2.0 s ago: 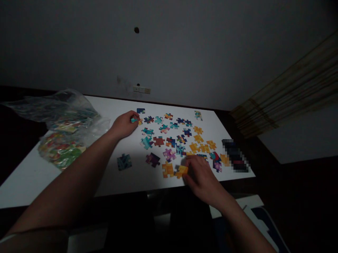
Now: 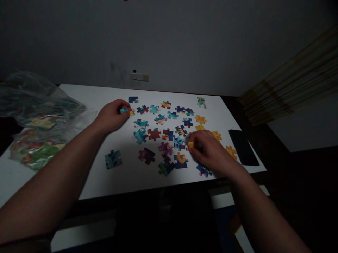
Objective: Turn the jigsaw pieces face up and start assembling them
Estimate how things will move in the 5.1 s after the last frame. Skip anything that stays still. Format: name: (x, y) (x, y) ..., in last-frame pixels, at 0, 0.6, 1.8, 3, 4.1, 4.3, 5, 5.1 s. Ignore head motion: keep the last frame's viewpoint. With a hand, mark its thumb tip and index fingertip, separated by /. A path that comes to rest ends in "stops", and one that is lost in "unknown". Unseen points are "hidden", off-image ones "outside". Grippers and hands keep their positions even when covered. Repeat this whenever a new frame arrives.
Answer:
right hand: (192, 147)/(190, 146) (192, 155)/(186, 151) (200, 119)/(195, 114) unknown

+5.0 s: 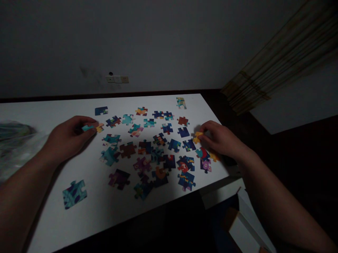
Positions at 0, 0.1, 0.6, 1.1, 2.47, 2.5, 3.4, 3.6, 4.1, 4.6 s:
black smartphone: (221, 134) (221, 134) (221, 134) (221, 134) (227, 145) stops
teal multicoloured jigsaw piece: (214, 156) (214, 156) (212, 155) (211, 155) (206, 153) (206, 153) (205, 150) (205, 151) (205, 149) (209, 152)
left hand: (98, 128)/(95, 123) (98, 128)/(95, 123) (98, 127)/(94, 123) (98, 127)/(92, 122) (98, 127)/(92, 122) (98, 127)/(92, 122) (98, 137)/(98, 123) (99, 137)/(98, 123) (91, 129)/(97, 126) (97, 131)/(100, 130)
right hand: (200, 137)/(199, 135) (201, 135)/(200, 135) (211, 152)/(203, 145) (210, 162)/(210, 150) (223, 156)/(242, 143) (223, 156)/(242, 143) (209, 161)/(206, 150) (209, 160)/(207, 151) (205, 158)/(204, 148) (205, 158)/(210, 150)

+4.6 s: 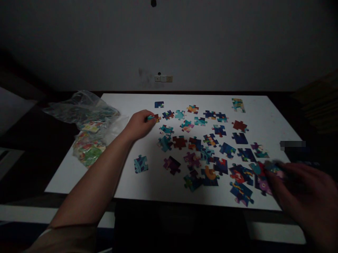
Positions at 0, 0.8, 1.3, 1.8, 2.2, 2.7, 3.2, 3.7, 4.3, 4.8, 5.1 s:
teal and yellow jigsaw piece: (154, 118) (166, 116) (165, 187) hidden hidden hidden hidden hidden (203, 176) stops
pastel teal and purple jigsaw piece: (259, 150) (259, 150) (259, 150) (259, 150) (259, 150) (252, 146) hidden hidden hidden hidden hidden
red crab jigsaw piece: (241, 174) (241, 174) (241, 174) (241, 174) (241, 174) (231, 171) hidden hidden (226, 173) stops
dark magenta jigsaw piece: (172, 165) (172, 165) (172, 165) (172, 165) (173, 159) (182, 156) (193, 155) (196, 157) (200, 159) stops
left hand: (156, 119)/(157, 119) (165, 116)/(163, 105) (162, 180)/(161, 173) (174, 177)/(177, 167) (204, 185)/(203, 159) (220, 186)/(210, 156) (230, 188)/(223, 158) (241, 198)/(227, 160) (168, 153)/(165, 142) (143, 174)/(130, 153) (141, 170)/(141, 159)
right hand: (271, 174)/(278, 166) (281, 174)/(275, 164) (285, 172)/(284, 163) (270, 173)/(261, 165) (261, 183)/(256, 167) (244, 171)/(249, 150) (242, 175)/(235, 160) (231, 177)/(227, 158) (238, 177)/(234, 160) (240, 177)/(235, 162) (240, 177)/(237, 162)

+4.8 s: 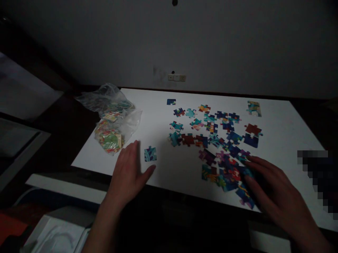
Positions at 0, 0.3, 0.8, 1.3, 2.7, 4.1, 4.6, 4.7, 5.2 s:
turquoise jigsaw piece: (175, 139) (175, 139) (175, 139) (175, 139) (173, 137) (170, 129) hidden hidden hidden
left hand: (152, 163)/(142, 142) (150, 159)/(150, 149) (149, 156)/(150, 145) (174, 133)/(175, 119) (170, 146)/(177, 136) (167, 135)/(174, 129) (181, 139)/(187, 129) (184, 138)/(191, 125) (182, 139)/(191, 123)
right hand: (247, 180)/(244, 164) (247, 179)/(246, 165) (246, 176)/(245, 163) (245, 175)/(244, 162) (249, 181)/(247, 164) (249, 180)/(247, 164) (256, 180)/(249, 163) (257, 178)/(250, 162) (273, 177)/(266, 166)

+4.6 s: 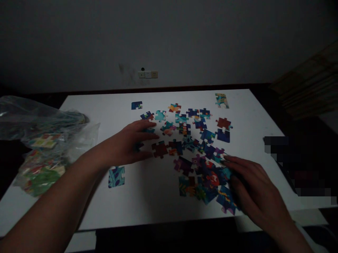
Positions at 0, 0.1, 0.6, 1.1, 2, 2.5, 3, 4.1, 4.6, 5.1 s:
red crab jigsaw piece: (212, 180) (212, 180) (212, 180) (212, 180) (222, 174) (249, 177) hidden (178, 141) (175, 138) (157, 140)
purple edge jigsaw piece: hidden hidden hidden hidden hidden (207, 162) (186, 141) (171, 131) (167, 128) (150, 128)
brown jigsaw piece: (160, 149) (161, 149) (154, 149) (151, 155) stops
left hand: (151, 153)/(158, 137) (155, 151)/(162, 132) (154, 151)/(162, 129) (155, 150)/(162, 120) (192, 191)/(201, 181) (208, 170)/(211, 155) (197, 151)/(186, 135) (177, 140)/(178, 124) (175, 139)/(173, 119) (152, 139)/(153, 122)
right hand: (234, 180)/(225, 164) (235, 179)/(226, 163) (248, 175)/(240, 164) (236, 189)/(234, 174) (237, 181)/(228, 168) (273, 193)/(252, 168) unknown

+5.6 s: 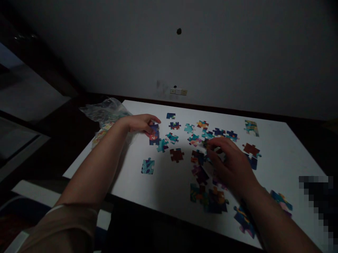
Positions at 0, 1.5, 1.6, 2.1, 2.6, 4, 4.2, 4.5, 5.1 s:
left hand: (154, 135)/(162, 125) (150, 156)/(153, 138) (148, 164)/(151, 147) (147, 171)/(146, 158) (149, 169)/(148, 157) (183, 188)/(189, 173) (194, 200)/(200, 183) (196, 201)/(201, 188) (182, 158)/(181, 153)
right hand: (209, 151)/(207, 145) (220, 155)/(213, 148) (221, 155)/(215, 148) (217, 157)/(211, 150) (215, 159)/(209, 152) unknown

